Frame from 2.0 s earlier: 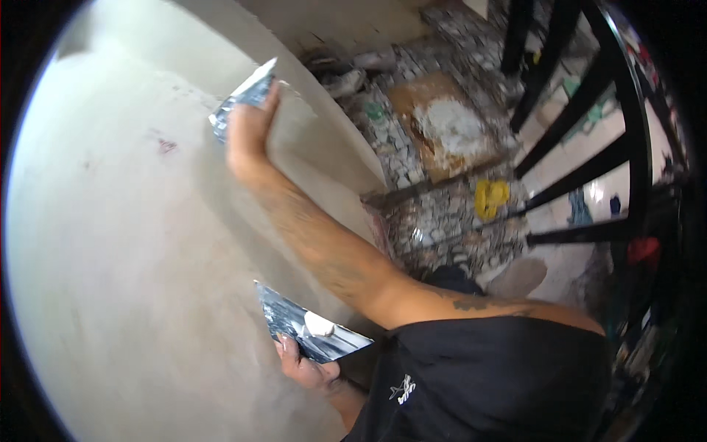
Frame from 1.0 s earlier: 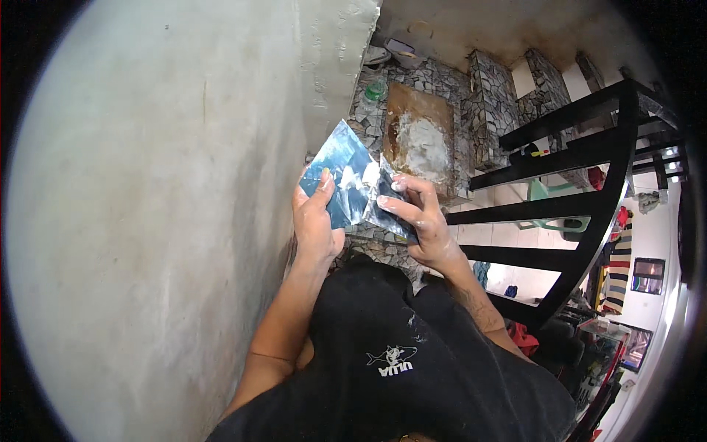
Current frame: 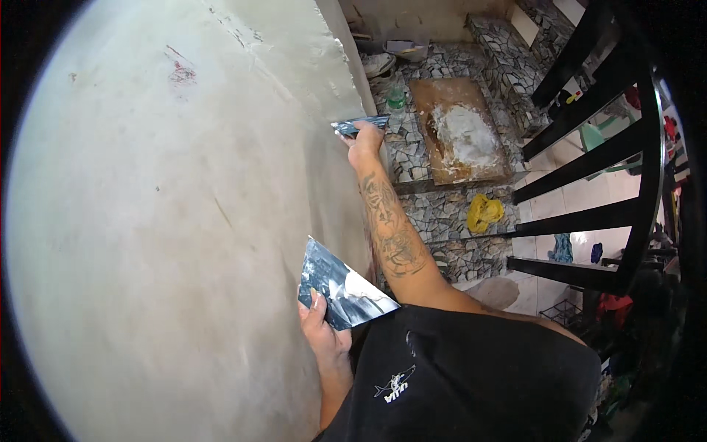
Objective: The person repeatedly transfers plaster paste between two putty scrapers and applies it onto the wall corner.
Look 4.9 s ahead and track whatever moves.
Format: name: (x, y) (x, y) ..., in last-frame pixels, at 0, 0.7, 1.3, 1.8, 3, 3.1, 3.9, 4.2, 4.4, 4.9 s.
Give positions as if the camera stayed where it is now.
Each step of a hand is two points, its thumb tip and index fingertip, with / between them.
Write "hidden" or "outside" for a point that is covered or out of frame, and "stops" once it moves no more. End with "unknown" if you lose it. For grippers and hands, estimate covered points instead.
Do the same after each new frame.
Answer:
steel putty scraper with plaster: (355, 299) (329, 326) (304, 326) (339, 260) (329, 303) (330, 305) (327, 341) (305, 283) (326, 273) (346, 285)
steel putty scraper with dark grip: (359, 126) (337, 54) (326, 128) (403, 262) (352, 103) (352, 99) (317, 66) (410, 255) (393, 298) (406, 220)
right hand: (354, 124)/(367, 118) (313, 51)/(357, 58) (344, 206)/(334, 199) (420, 268)/(398, 266) (339, 106)/(360, 107) (337, 102)/(360, 101) (316, 153)/(300, 147) (418, 286)/(421, 246) (408, 300)/(389, 306) (411, 228)/(402, 200)

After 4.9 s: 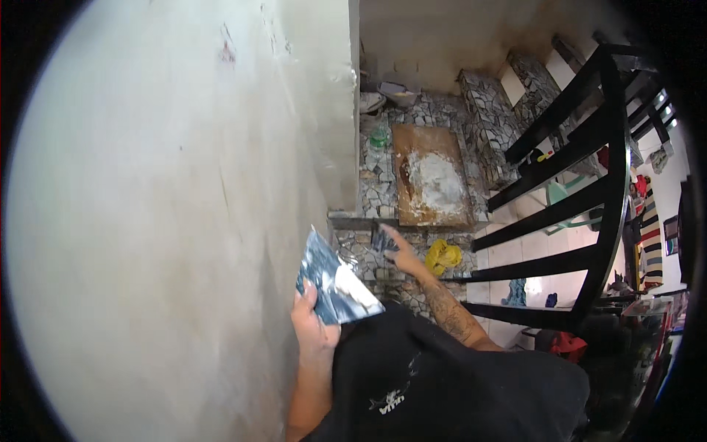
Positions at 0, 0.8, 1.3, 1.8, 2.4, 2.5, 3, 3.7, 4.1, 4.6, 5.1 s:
steel putty scraper with plaster: (333, 283) (359, 263) (359, 272) (359, 278) (361, 279) (363, 282) (355, 267) (422, 194) (428, 220) (372, 228) (362, 229)
steel putty scraper with dark grip: (384, 241) (351, 38) (347, 85) (347, 124) (349, 148) (349, 150) (354, 167) (456, 203) (398, 191) (369, 165) (368, 145)
left hand: (313, 285)/(316, 268) (346, 260)/(352, 260) (343, 269)/(348, 271) (343, 280)/(345, 283) (355, 293)/(347, 284) (348, 298)/(345, 290) (343, 268)/(346, 267) (412, 194)/(410, 187) (415, 215)/(416, 209) (362, 226)/(361, 218) (349, 228)/(348, 219)
right hand: (388, 249)/(384, 222) (353, 39)/(348, 17) (349, 92)/(345, 78) (345, 132)/(342, 121) (347, 157)/(346, 147) (346, 158)/(344, 149) (356, 179)/(355, 170) (457, 210)/(452, 193) (397, 196)/(395, 191) (369, 165)/(374, 162) (364, 139)/(377, 143)

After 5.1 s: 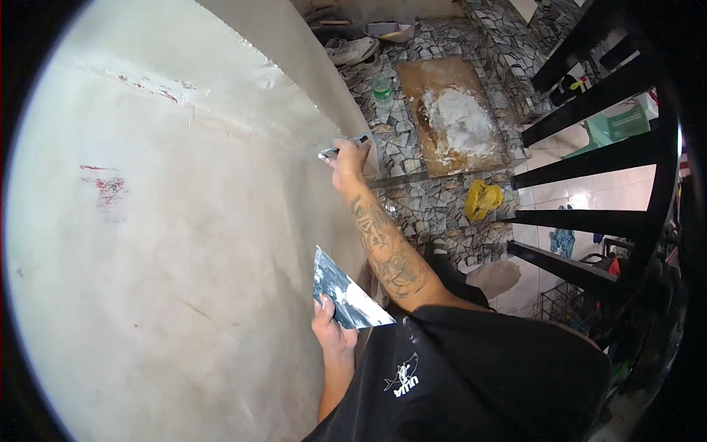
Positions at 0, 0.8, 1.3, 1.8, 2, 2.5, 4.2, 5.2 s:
steel putty scraper with plaster: (345, 294) (324, 329) (317, 368) (298, 367) (285, 338) (404, 261) (383, 258) (394, 234)
steel putty scraper with dark grip: (344, 147) (306, 109) (243, 61) (366, 309) (374, 354) (479, 225) (393, 113) (314, 147)
left hand: (328, 300)/(328, 282) (309, 336)/(310, 316) (293, 377)/(295, 356) (276, 382)/(264, 362) (274, 349)/(264, 335) (387, 265)/(388, 244) (376, 260)/(374, 253) (391, 240)/(392, 238)
right hand: (335, 144)/(356, 137) (276, 114)/(312, 98) (188, 94)/(255, 41) (381, 330)/(368, 314) (386, 354)/(362, 358) (481, 238)/(467, 219) (411, 127)/(404, 100) (314, 153)/(304, 138)

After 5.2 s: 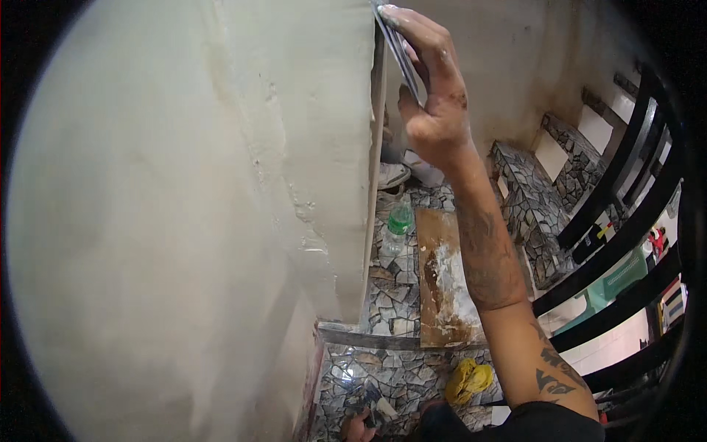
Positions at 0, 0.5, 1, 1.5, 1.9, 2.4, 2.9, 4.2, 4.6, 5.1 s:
steel putty scraper with plaster: (372, 407) (370, 399) (365, 393) (373, 413) (583, 324) hidden hidden outside (418, 403) outside
steel putty scraper with dark grip: (398, 53) (371, 231) (365, 281) (438, 334) (644, 292) (637, 353) hidden outside outside (572, 348)
left hand: (365, 415)/(368, 411) (362, 403)/(363, 398) (361, 399)/(357, 397) (369, 416)/(369, 409) (581, 328)/(565, 313) unknown
right hand: (386, 74)/(393, 10) (366, 243)/(366, 226) (366, 291)/(362, 285) (446, 353)/(447, 324) (651, 315)/(647, 266) (639, 368)/(636, 347) unknown

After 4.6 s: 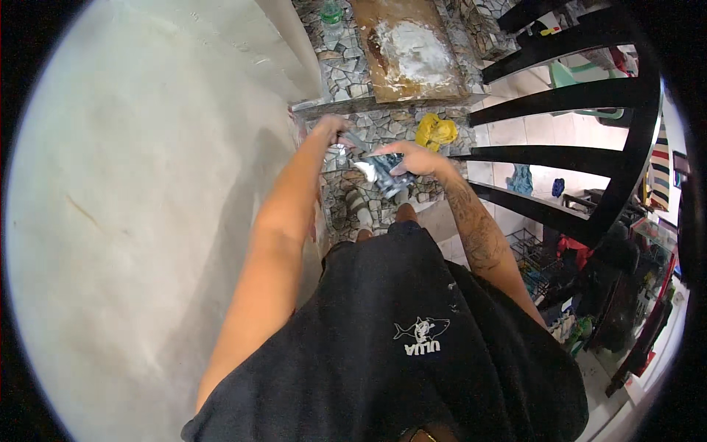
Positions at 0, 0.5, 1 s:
steel putty scraper with plaster: (351, 140) (323, 186) (305, 148)
steel putty scraper with dark grip: (384, 172) (362, 92) (369, 156)
left hand: (338, 129)/(339, 135) (310, 183)/(309, 178) (296, 151)/(293, 133)
right hand: (393, 176)/(372, 160) (377, 105)/(378, 85) (394, 173)/(359, 143)

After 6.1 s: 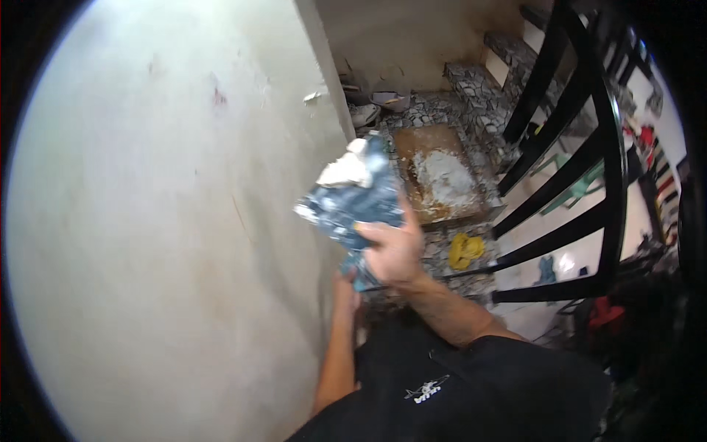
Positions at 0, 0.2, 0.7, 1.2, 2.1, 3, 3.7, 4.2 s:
steel putty scraper with plaster: hidden (332, 257) (343, 269) (329, 285) (336, 268) (330, 269) (330, 286) (340, 292)
steel putty scraper with dark grip: (353, 196) (397, 232) (371, 287) (379, 228) (344, 169) (350, 130) (337, 86) (325, 49)
right hand: (364, 227)/(382, 177) (409, 257)/(402, 220) (390, 299)/(361, 294) (383, 230)/(384, 217) (341, 165)/(360, 167) (336, 125)/(365, 133) (318, 82)/(356, 91) (303, 57)/(339, 52)

